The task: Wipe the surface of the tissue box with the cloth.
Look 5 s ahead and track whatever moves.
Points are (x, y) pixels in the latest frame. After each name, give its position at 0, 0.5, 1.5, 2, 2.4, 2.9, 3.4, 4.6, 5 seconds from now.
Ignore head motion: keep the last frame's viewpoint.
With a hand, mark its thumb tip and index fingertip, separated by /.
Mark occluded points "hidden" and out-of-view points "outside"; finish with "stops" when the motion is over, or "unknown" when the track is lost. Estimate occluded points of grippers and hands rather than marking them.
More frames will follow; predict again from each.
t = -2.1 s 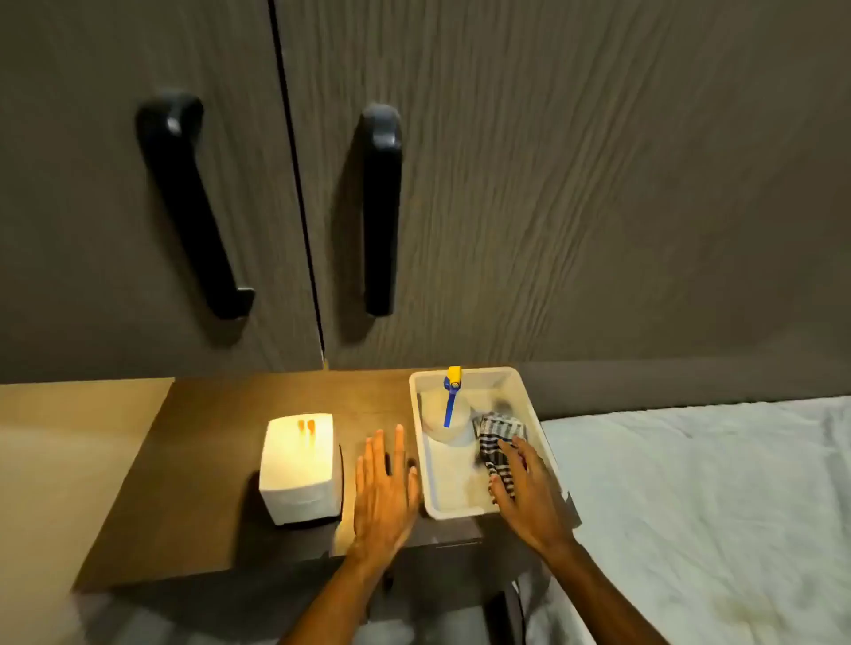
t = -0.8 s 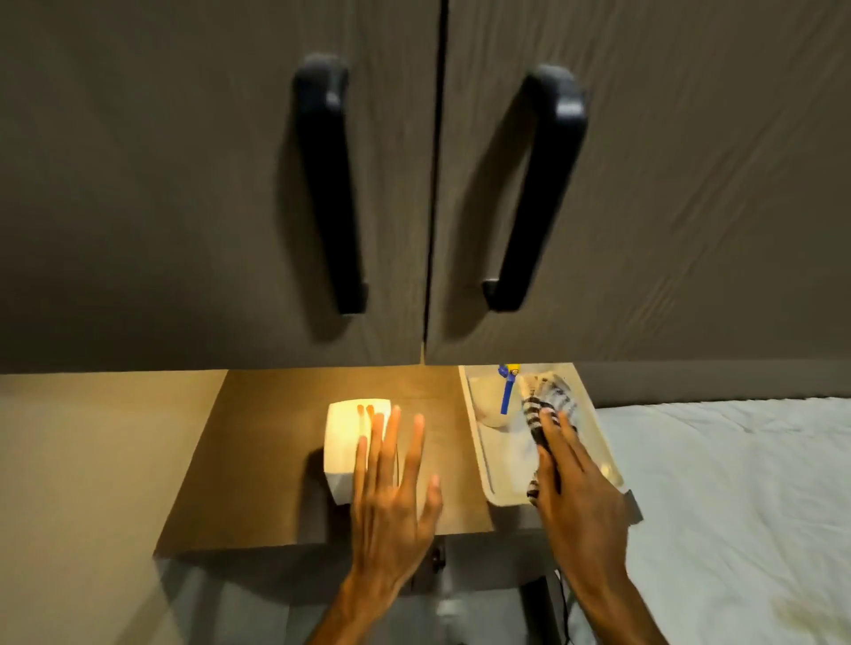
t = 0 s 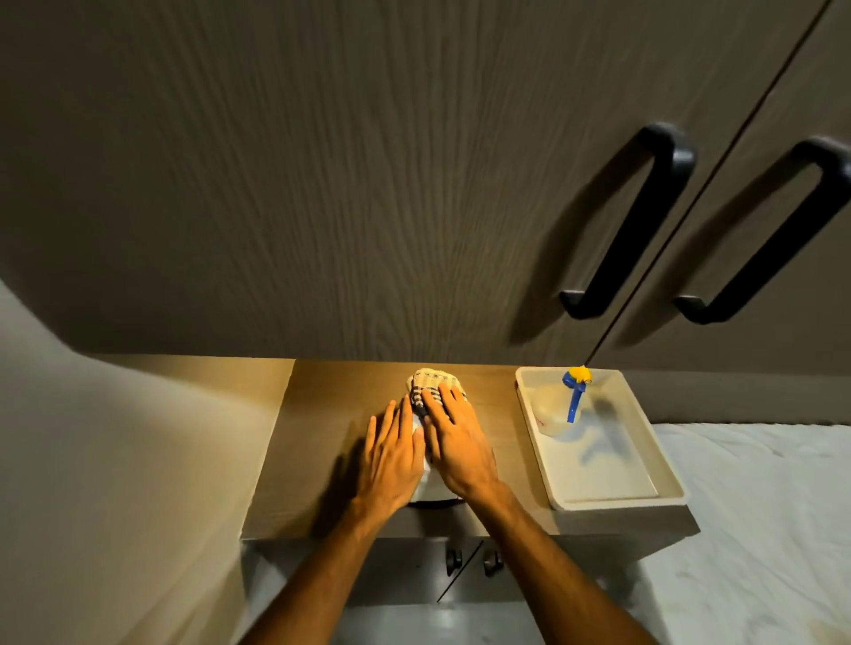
black and white checkered cloth: (433, 392) (442, 393) (451, 391) (451, 392) (445, 402) (444, 403) (444, 403) (475, 398) (474, 410)
left hand: (416, 436)/(407, 402) (418, 436)/(407, 404) (417, 434)/(407, 401) (418, 435)/(408, 403) (416, 438)/(406, 405) (414, 438)/(405, 404) (415, 439)/(406, 405) (460, 411)/(445, 387) (455, 413)/(441, 389)
right hand: (427, 420)/(430, 388) (432, 423)/(434, 389) (439, 414)/(445, 382) (438, 418)/(442, 385) (426, 439)/(426, 404) (428, 444)/(426, 408) (427, 441)/(427, 407) (486, 405)/(473, 393) (475, 432)/(470, 421)

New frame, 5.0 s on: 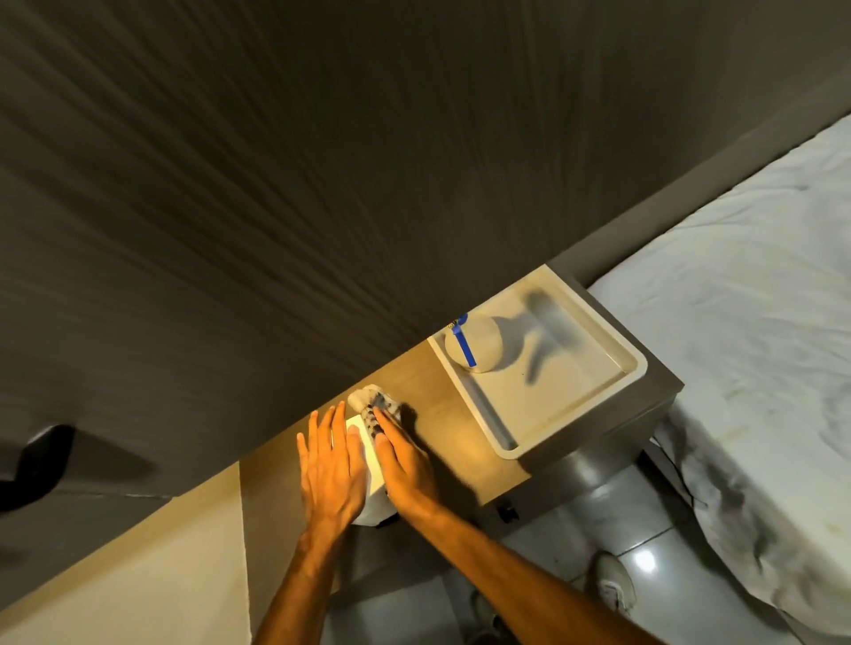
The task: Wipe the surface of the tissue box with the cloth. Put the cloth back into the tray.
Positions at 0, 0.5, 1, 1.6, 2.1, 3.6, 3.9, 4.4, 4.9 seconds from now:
black and white checkered cloth: (374, 411) (390, 430) (400, 430) (393, 435) (402, 436) (396, 421) (415, 454) (558, 311) (546, 338)
left hand: (349, 433)/(337, 407) (349, 430)/(337, 405) (349, 431)/(336, 407) (349, 432)/(335, 406) (347, 431)/(335, 406) (349, 430)/(337, 407) (359, 424)/(336, 392) (468, 408)/(443, 385) (493, 423)/(448, 390)
right hand: (380, 437)/(381, 421) (391, 454)/(392, 433) (400, 454)/(399, 432) (395, 464)/(393, 437) (407, 466)/(403, 437) (392, 437)/(393, 421) (432, 458)/(422, 439) (569, 332)/(557, 313) (552, 374)/(549, 338)

